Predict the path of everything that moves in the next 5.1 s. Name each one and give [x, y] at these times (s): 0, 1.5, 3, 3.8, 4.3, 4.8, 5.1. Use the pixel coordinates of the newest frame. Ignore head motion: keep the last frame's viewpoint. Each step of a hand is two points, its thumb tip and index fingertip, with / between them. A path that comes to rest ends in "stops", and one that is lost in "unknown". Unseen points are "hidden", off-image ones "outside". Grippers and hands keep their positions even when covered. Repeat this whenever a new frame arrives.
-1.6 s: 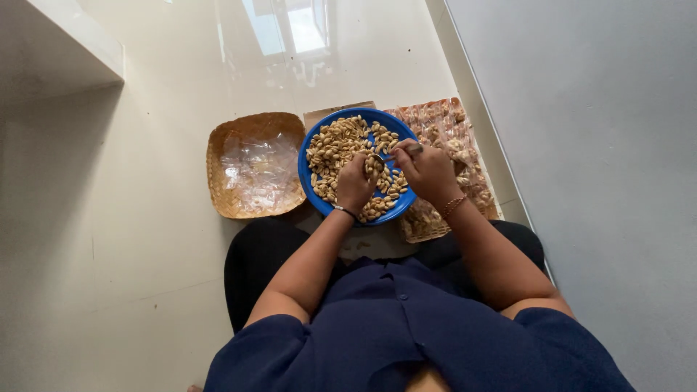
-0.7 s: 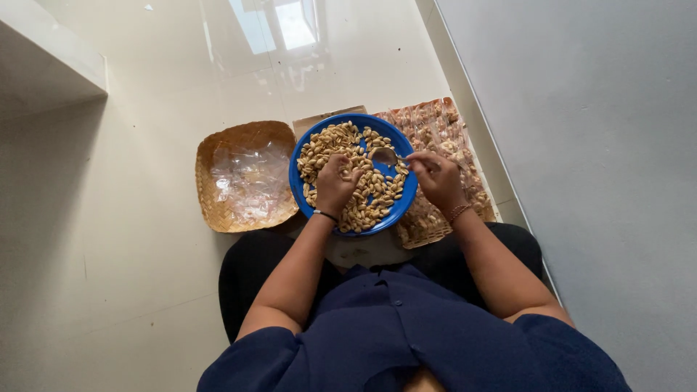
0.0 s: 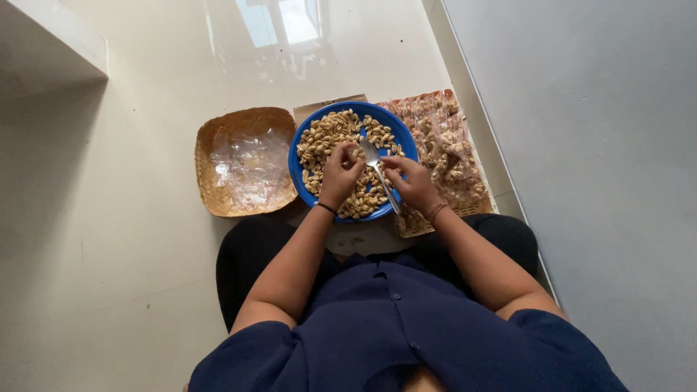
small clear plastic bag of peanuts: [354, 158] [358, 174] [355, 180] [352, 177] [353, 180] [357, 175] [365, 168]
left hand: [364, 162]/[359, 145] [357, 162]/[350, 157] [356, 172]/[355, 173] [348, 169]/[348, 166] [349, 168]/[349, 169] [358, 164]/[354, 161] [362, 166]/[364, 162]
right hand: [387, 169]/[379, 158] [359, 164]/[362, 159] [352, 172]/[356, 169] [358, 164]/[357, 160] [355, 165]/[355, 165] [362, 159]/[363, 161] [383, 154]/[376, 142]

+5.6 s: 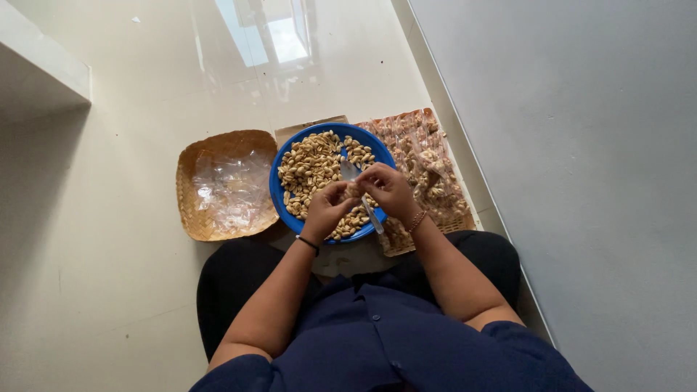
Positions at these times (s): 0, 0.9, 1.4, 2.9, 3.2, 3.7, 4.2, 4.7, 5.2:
small clear plastic bag of peanuts: [354, 189] [361, 176] [433, 162] stops
small clear plastic bag: hidden hidden hidden [233, 197] [235, 180] [335, 178] [363, 160] [345, 180] [357, 184]
small empty clear plastic bag: hidden hidden hidden [233, 197] [235, 180] [305, 193] [216, 187] hidden hidden
left hand: [361, 201]/[352, 183] [355, 182]/[343, 159] [241, 180]/[234, 175] [228, 193]/[225, 192] [219, 170]/[218, 172] [305, 172]/[305, 175] [233, 180]/[207, 186] [337, 179]/[338, 180] [348, 191]/[328, 181]
right hand: [360, 181]/[357, 178] [366, 161]/[365, 158] [441, 155]/[445, 155] outside [374, 191]/[368, 181] [339, 168]/[336, 167] [370, 156]/[365, 151] [359, 182]/[357, 172] [367, 182]/[366, 187]

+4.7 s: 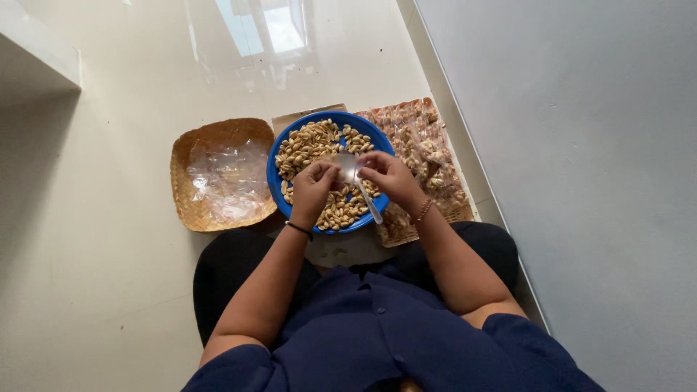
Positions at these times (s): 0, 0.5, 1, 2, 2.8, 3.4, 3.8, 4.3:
metal spoon: [363, 188] [363, 188] [363, 188] [363, 188] [363, 188] [361, 176] [373, 167] [355, 150]
small clear plastic bag: [345, 168] [357, 173] [352, 189] [352, 197] [314, 185] [319, 182] [321, 181] [315, 176]
left hand: [336, 167]/[338, 168] [348, 179]/[328, 169] [355, 188]/[356, 184] [360, 208]/[358, 177] [340, 179]/[315, 172] [342, 179]/[318, 171] [336, 175]/[323, 178] [324, 171]/[314, 171]
right hand: [359, 170]/[357, 159] [367, 171]/[366, 176] [356, 187]/[354, 191] [357, 197]/[351, 195] [377, 230]/[388, 211] [391, 204]/[389, 198] [406, 166]/[404, 160] [375, 144]/[366, 147]

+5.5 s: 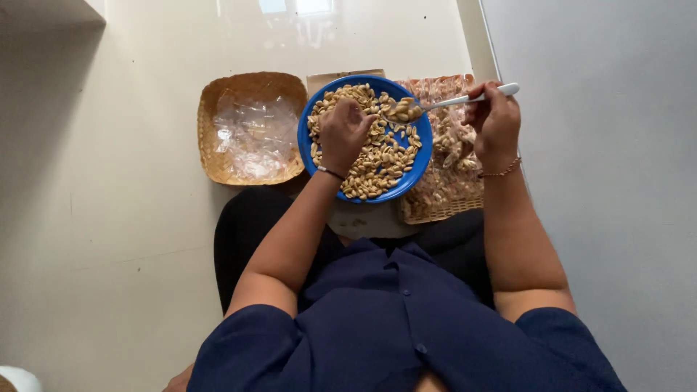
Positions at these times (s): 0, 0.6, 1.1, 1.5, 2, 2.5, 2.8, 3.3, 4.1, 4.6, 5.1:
metal spoon: [446, 103] [404, 107] [389, 127] [386, 139] [436, 119] [402, 148] [418, 141] [457, 103] [412, 108] [405, 113] [431, 132]
small clear plastic bag: [357, 117] [371, 123] [368, 137] [366, 141] [352, 139] [360, 134] [361, 123] [370, 118] [382, 116] [375, 130] [373, 137]
left hand: [380, 117]/[359, 112] [386, 130]/[372, 116] [377, 145]/[369, 132] [372, 147]/[366, 132] [371, 131]/[357, 134] [375, 138]/[357, 113] [379, 121]/[359, 93] [382, 117]/[370, 80] [389, 129]/[384, 93] [375, 134]/[370, 94] [380, 148]/[372, 110]
right hand: [491, 83]/[475, 94] [414, 87]/[407, 98] [387, 126]/[389, 125] [391, 139]/[389, 136] [452, 121]/[441, 123] [409, 139]/[400, 143] [439, 132]/[426, 135] [495, 85]/[477, 95] [411, 104]/[408, 104] [408, 114]/[407, 114] [438, 132]/[434, 132]

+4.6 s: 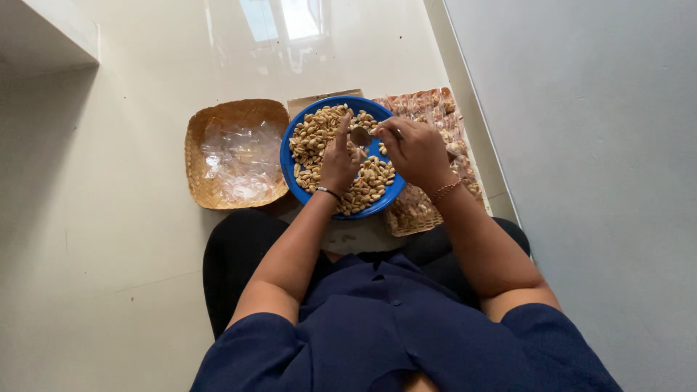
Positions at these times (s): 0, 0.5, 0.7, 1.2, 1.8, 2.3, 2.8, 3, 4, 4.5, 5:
metal spoon: [374, 132] [406, 147] [392, 165] [385, 162] [418, 174] [403, 168] [388, 161] [381, 166] [414, 137] [401, 122] [392, 134]
small clear plastic bag: [356, 148] [356, 155] [353, 156] [350, 159] [360, 162] [357, 156] [343, 157] [335, 152] [341, 139] [365, 138] [364, 138]
left hand: [357, 152]/[348, 114] [364, 165]/[354, 129] [362, 156]/[353, 130] [361, 160]/[346, 125] [364, 165]/[362, 127] [366, 157]/[365, 151] [361, 153]/[348, 152] [348, 144]/[339, 150] [359, 136]/[344, 138] [375, 143]/[365, 141] [383, 138]/[366, 136]
right hand: [379, 131]/[379, 132] [415, 146]/[411, 146] [404, 171]/[401, 162] [416, 169]/[416, 155] [361, 160]/[365, 159] [358, 159]/[361, 151] [403, 180]/[420, 170] [404, 190]/[412, 177] [437, 127]/[429, 131] [416, 108]/[410, 113] [407, 127]/[400, 130]

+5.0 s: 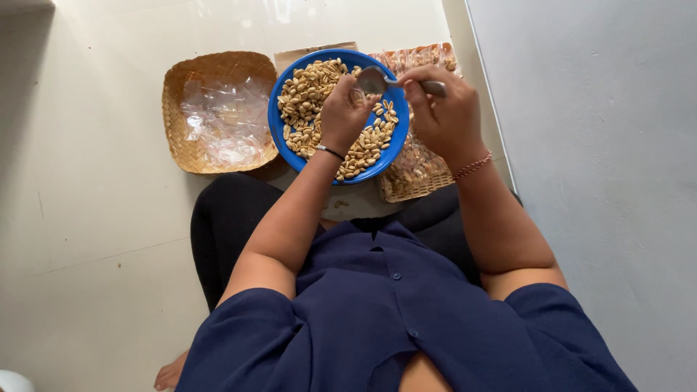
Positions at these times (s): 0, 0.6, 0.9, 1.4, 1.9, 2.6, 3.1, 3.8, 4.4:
metal spoon: [395, 84] [394, 110] [387, 117] [415, 67] [379, 91] [395, 127] stops
small clear plastic bag: [359, 96] [325, 112] [331, 99] [346, 87] [355, 94] [343, 114] [323, 100] [356, 137] [361, 130]
left hand: [379, 97]/[362, 93] [344, 108]/[330, 108] [353, 99]/[337, 98] [360, 83]/[349, 87] [370, 95]/[357, 93] [343, 102]/[345, 96] [322, 96]/[320, 90] [351, 133]/[353, 127] [361, 129]/[360, 121]
right hand: [409, 81]/[401, 84] [411, 102]/[405, 106] [410, 104]/[401, 108] [455, 41]/[442, 48] [396, 71]/[391, 77] [419, 124]/[413, 126] [407, 176]/[413, 186] [357, 131]/[357, 128] [363, 133]/[365, 126]

